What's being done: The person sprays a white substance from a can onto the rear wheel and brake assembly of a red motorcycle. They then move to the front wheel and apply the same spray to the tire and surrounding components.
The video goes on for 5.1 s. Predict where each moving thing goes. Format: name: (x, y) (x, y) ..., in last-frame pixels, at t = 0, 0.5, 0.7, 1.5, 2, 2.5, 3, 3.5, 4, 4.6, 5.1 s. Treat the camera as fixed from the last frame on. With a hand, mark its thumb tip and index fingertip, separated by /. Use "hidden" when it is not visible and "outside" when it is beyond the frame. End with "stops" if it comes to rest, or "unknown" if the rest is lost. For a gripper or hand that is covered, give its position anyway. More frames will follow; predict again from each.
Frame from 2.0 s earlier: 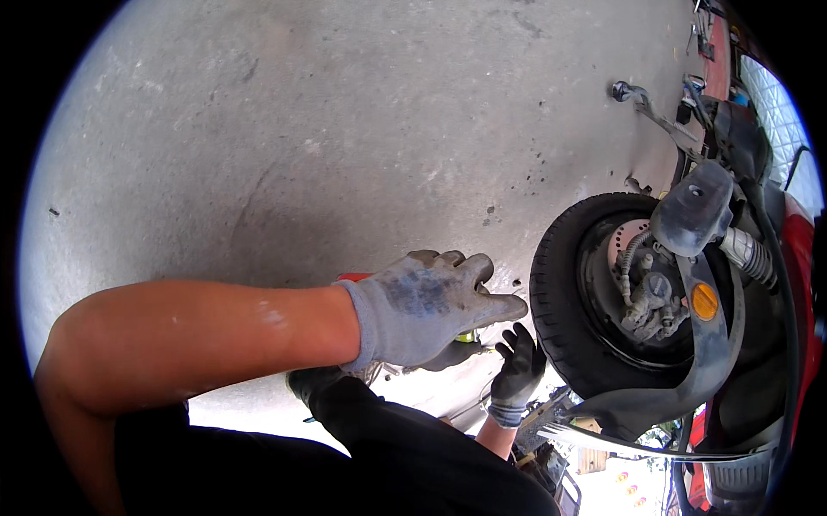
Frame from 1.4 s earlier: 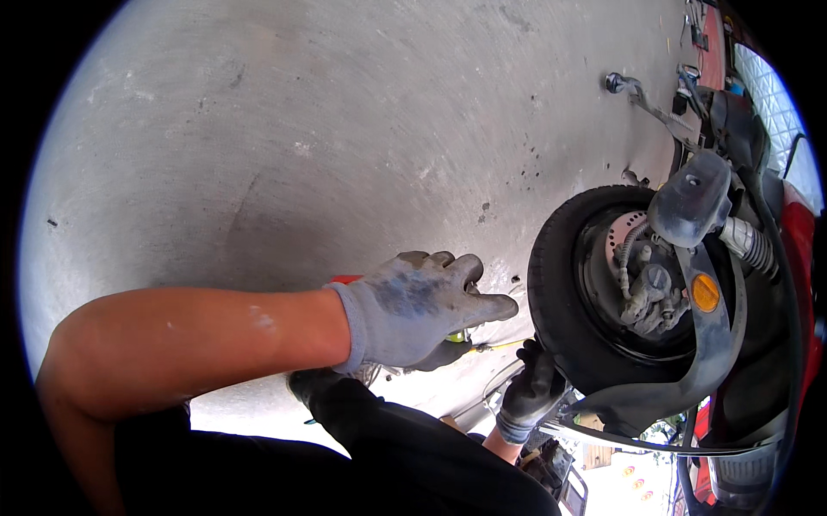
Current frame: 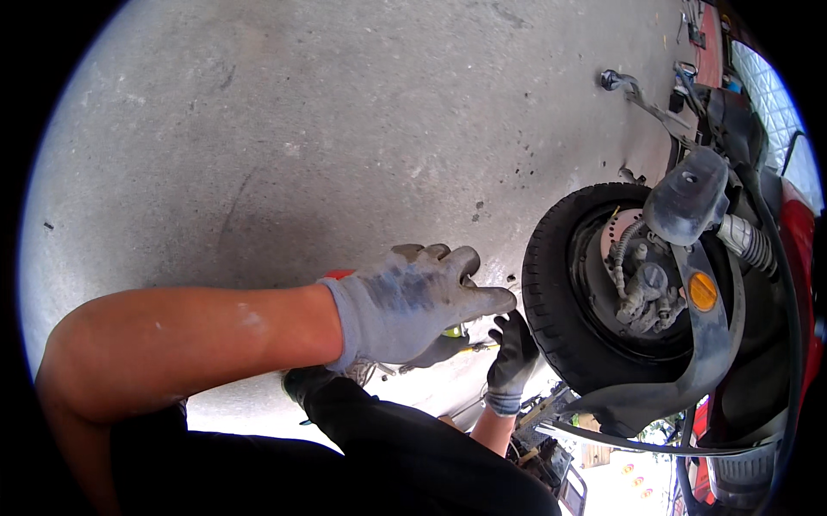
green and white spray can with red straw: (416, 315) (413, 315) (416, 315) (413, 313) (412, 306) (411, 313) (430, 296) (454, 440) (439, 383) (428, 378) (370, 391)
motorcycle rear wheel with black tire: (616, 286) (615, 286) (614, 286) (614, 286) (614, 286) (613, 285) (618, 289) (533, 398) stops
left hand: (454, 339)/(501, 301) (452, 336)/(500, 299) (455, 337)/(503, 299) (451, 337)/(496, 299) (452, 330)/(500, 292) (451, 338)/(494, 303) (448, 329)/(488, 282) (453, 458)/(481, 426) (445, 392)/(441, 354) (491, 281)/(541, 210) (579, 312)/(582, 278)
right hand: (515, 330)/(515, 312) (537, 355)/(535, 333) (526, 352)/(518, 332) (533, 357)/(531, 337) (514, 316)/(516, 299) (535, 362)/(533, 336) (513, 338)/(514, 317) (403, 456)/(412, 433) (463, 395)/(462, 370) (466, 389)/(471, 367) (400, 375)/(422, 371)

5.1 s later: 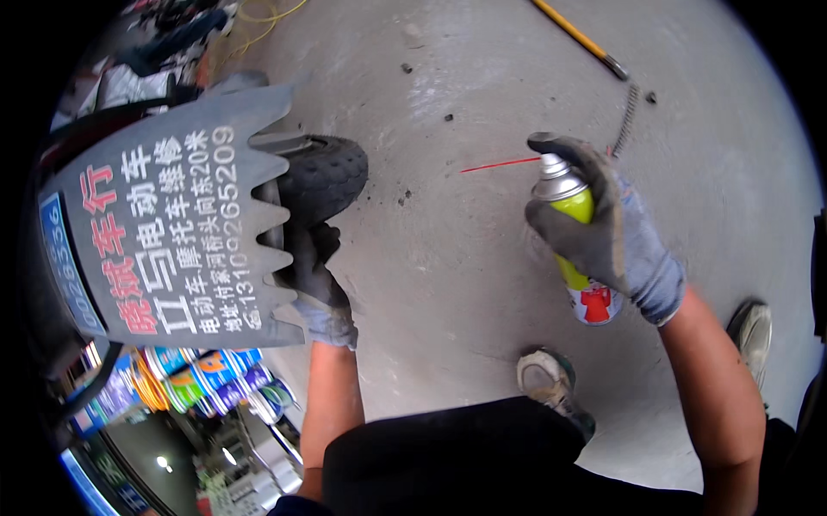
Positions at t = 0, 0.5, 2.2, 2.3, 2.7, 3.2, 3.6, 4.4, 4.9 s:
green and white spray can with red straw: (579, 243) (497, 289) (487, 288) (488, 285) (508, 259) (479, 298) (456, 306) (466, 299) (481, 276)
left hand: (294, 226)/(298, 209) (293, 207)/(320, 207) (386, 201)/(372, 188) (389, 203)/(377, 190) (327, 208)/(322, 202) (361, 205)/(356, 187) (350, 219)/(345, 199) (370, 216)/(365, 195) (385, 241)/(387, 224)
right hand: (535, 207)/(535, 140) (469, 297)/(455, 239) (458, 295)/(450, 231) (459, 293)/(452, 230) (481, 274)/(476, 193) (450, 315)/(432, 259) (428, 343)/(386, 310) (437, 335)/(399, 295) (431, 317)/(402, 296)

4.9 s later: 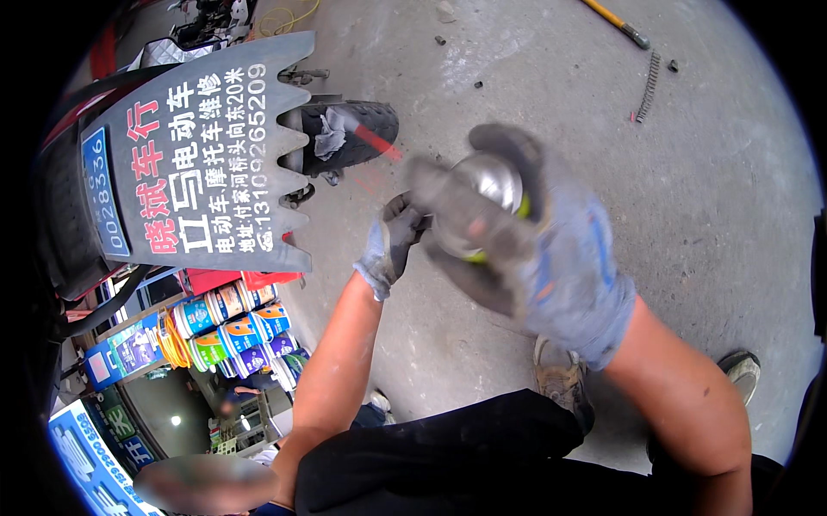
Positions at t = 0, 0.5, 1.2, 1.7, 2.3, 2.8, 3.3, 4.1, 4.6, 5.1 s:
green and white spray can with red straw: (491, 203) (509, 214) (543, 178) (482, 267) (476, 261) (487, 253) (498, 257) (499, 266) (501, 243) (491, 222)
left hand: (419, 206)/(423, 192) (286, 219)/(292, 202) (266, 200)/(280, 173) (281, 184)/(282, 156) (274, 191)/(281, 158) (284, 186)/(279, 158) (342, 174)/(330, 142) (355, 159)/(337, 145) (284, 192)/(280, 166) (279, 190)/(278, 162)
right hand: (443, 255)/(399, 197) (455, 270)/(413, 222) (506, 193)/(517, 123) (465, 299)/(420, 263) (463, 295)/(411, 260) (456, 289)/(426, 244) (470, 291)/(435, 237) (493, 287)/(461, 227) (471, 276)/(440, 220) (462, 254)/(430, 203)

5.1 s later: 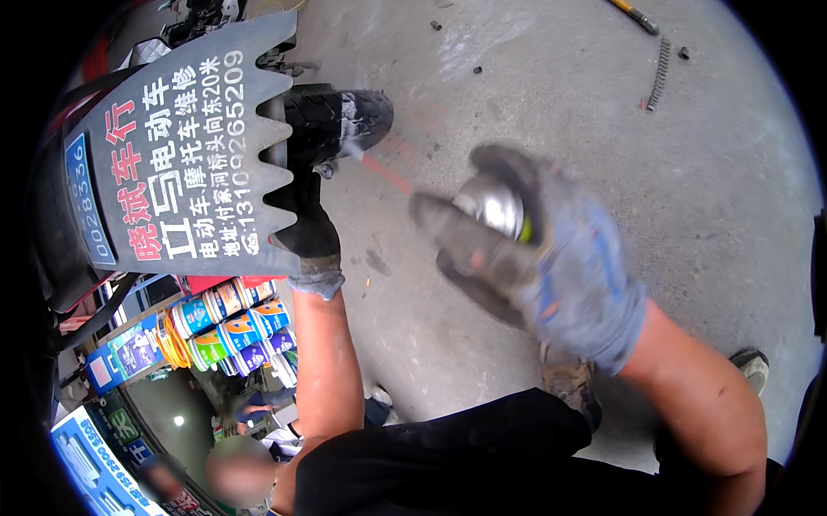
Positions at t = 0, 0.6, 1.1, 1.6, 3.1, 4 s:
green and white spray can with red straw: (496, 218) (500, 231) (513, 222) (505, 234) (496, 202) (475, 249)
left hand: (267, 187)/(265, 157) (273, 173)/(264, 143) (265, 188)/(282, 156) (273, 179)/(280, 148) (269, 196)/(267, 158) (276, 184)/(290, 152)
right hand: (463, 252)/(426, 199) (479, 260)/(437, 219) (480, 262)/(440, 205) (475, 279)/(443, 228) (443, 259)/(401, 209) (448, 296)/(394, 253)

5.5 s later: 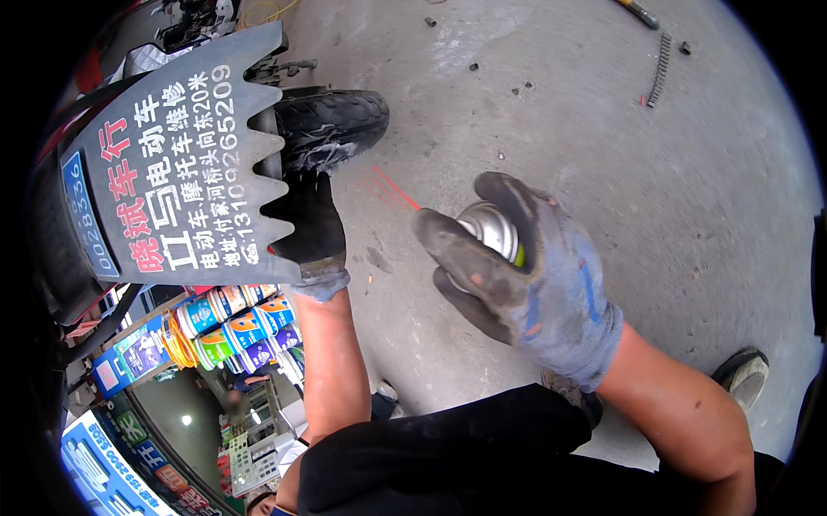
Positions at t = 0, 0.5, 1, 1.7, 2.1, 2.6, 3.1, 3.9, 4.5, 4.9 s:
green and white spray can with red straw: (490, 239) (507, 229) (509, 232) (460, 168) (531, 204) (469, 194) (510, 192) (421, 255) (506, 230) (425, 287)
left hand: (252, 209)/(266, 169) (257, 187)/(272, 148) (269, 190)/(276, 157) (290, 188)/(301, 160) (276, 186)/(285, 159) (278, 196)/(285, 167) (275, 192)/(285, 161) (289, 182)/(298, 158) (295, 175)/(305, 151) (296, 178)/(305, 153)
right hand: (454, 281)/(416, 224) (456, 270)/(417, 208) (465, 273)/(427, 207) (422, 225)/(366, 124) (504, 232)/(487, 137) (428, 243)/(399, 135) (472, 219)/(452, 134) (398, 297)/(337, 244) (462, 266)/(437, 207) (414, 329)/(348, 283)

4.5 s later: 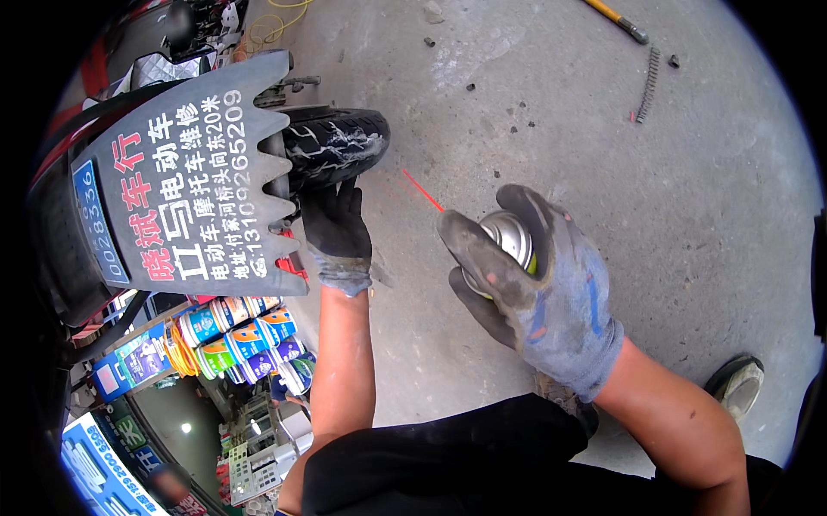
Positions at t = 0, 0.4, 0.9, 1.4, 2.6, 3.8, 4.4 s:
green and white spray can with red straw: (500, 248) (424, 301) (437, 286) (482, 271) (516, 257) (478, 222) (490, 216)
left hand: (300, 192)/(310, 168) (301, 195)/(310, 170) (300, 195)/(311, 171) (299, 193)/(309, 165) (274, 211)/(279, 183) (313, 200)/(308, 173) (295, 210)/(303, 184)
right hand: (460, 282)/(435, 227) (414, 340)/(353, 297) (423, 321)/(368, 272) (461, 300)/(423, 256) (482, 291)/(459, 237) (443, 266)/(395, 224) (447, 266)/(404, 220)

